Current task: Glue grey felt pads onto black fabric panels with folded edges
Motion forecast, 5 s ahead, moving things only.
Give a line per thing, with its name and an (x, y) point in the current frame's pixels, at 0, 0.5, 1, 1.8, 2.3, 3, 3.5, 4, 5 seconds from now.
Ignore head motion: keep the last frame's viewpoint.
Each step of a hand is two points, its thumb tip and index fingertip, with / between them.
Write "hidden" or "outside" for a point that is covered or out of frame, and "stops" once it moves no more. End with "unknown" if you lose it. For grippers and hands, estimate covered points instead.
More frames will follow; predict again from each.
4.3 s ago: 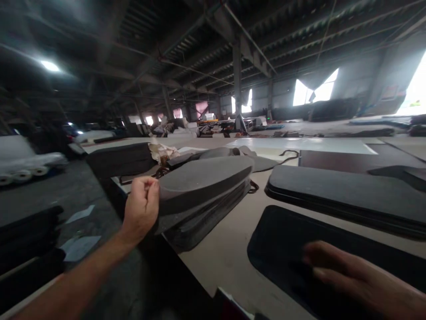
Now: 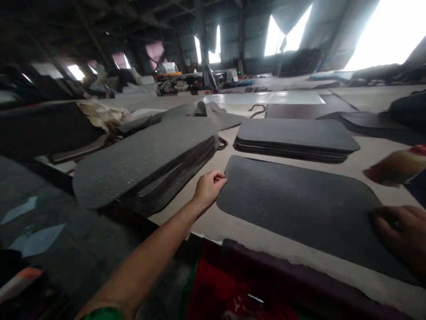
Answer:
speckled grey felt pad: (300, 206) (299, 206) (301, 205) (291, 199) stops
left hand: (227, 180)/(226, 179) (226, 177)/(226, 175) (225, 181)/(226, 175) (251, 182)/(252, 177) (256, 189)/(255, 177) stops

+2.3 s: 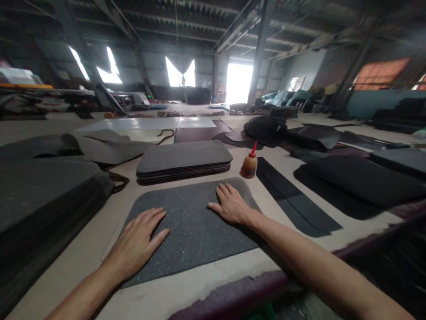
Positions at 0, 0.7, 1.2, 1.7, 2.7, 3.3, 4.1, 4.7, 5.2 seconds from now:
left hand: (166, 230)/(166, 213) (166, 231)/(165, 214) (166, 231)/(165, 214) (166, 231)/(165, 213) (167, 231)/(165, 214) (167, 231)/(166, 214) (169, 231)/(167, 214) (162, 223)/(150, 209) (170, 210)/(164, 196)
right hand: (206, 207)/(214, 190) (228, 232)/(237, 207) (263, 203)/(261, 206) (258, 203)/(257, 206) (259, 205)/(258, 206) (228, 204)/(230, 188) (252, 196)/(257, 185) (220, 197)/(230, 185) (236, 216)/(236, 198)

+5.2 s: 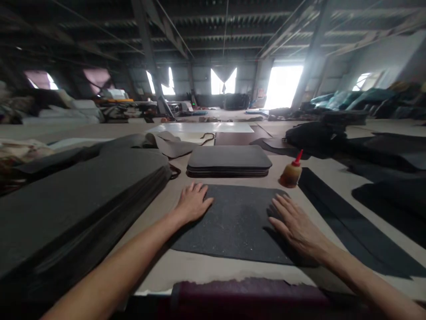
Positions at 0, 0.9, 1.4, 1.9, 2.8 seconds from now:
black fabric panel: hidden hidden (248, 233) (238, 131) hidden
speckled grey felt pad: (236, 220) (238, 243) (242, 215) (238, 100) (228, 153)
left hand: (211, 201)/(206, 189) (182, 309)/(197, 258) (154, 232)/(176, 224) (187, 105)/(191, 109) (191, 163)/(199, 160)
right hand: (273, 221)/(273, 204) (325, 300)/(283, 264) unknown

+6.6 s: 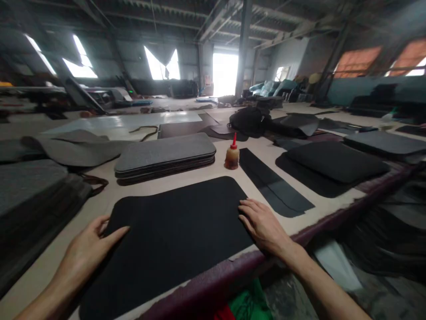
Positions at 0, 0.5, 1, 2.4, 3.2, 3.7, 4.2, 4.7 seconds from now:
glue bottle with red nozzle: (232, 156) (232, 156) (232, 156) (220, 156) (153, 205) (151, 210) (139, 214) (127, 224)
black fabric panel: (174, 238) (182, 230) (191, 224) (208, 218) stops
right hand: (241, 215)/(237, 209) (241, 208)/(236, 201) (259, 193)/(256, 187) (215, 169)/(222, 161) (160, 214)/(165, 199) (157, 213)/(167, 194) (143, 221)/(157, 196) (132, 230)/(144, 202)

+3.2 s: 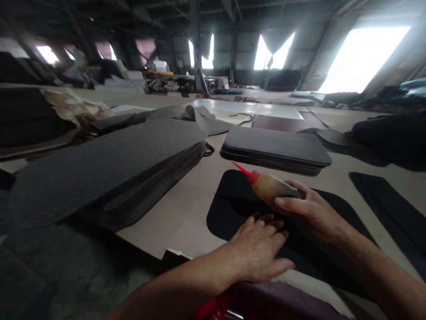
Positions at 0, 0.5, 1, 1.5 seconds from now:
glue bottle with red nozzle: (273, 188) (273, 193) (270, 191) (264, 193)
right hand: (275, 200)/(272, 187) (277, 198)/(278, 184) (266, 198)/(274, 182) (259, 200)/(268, 182)

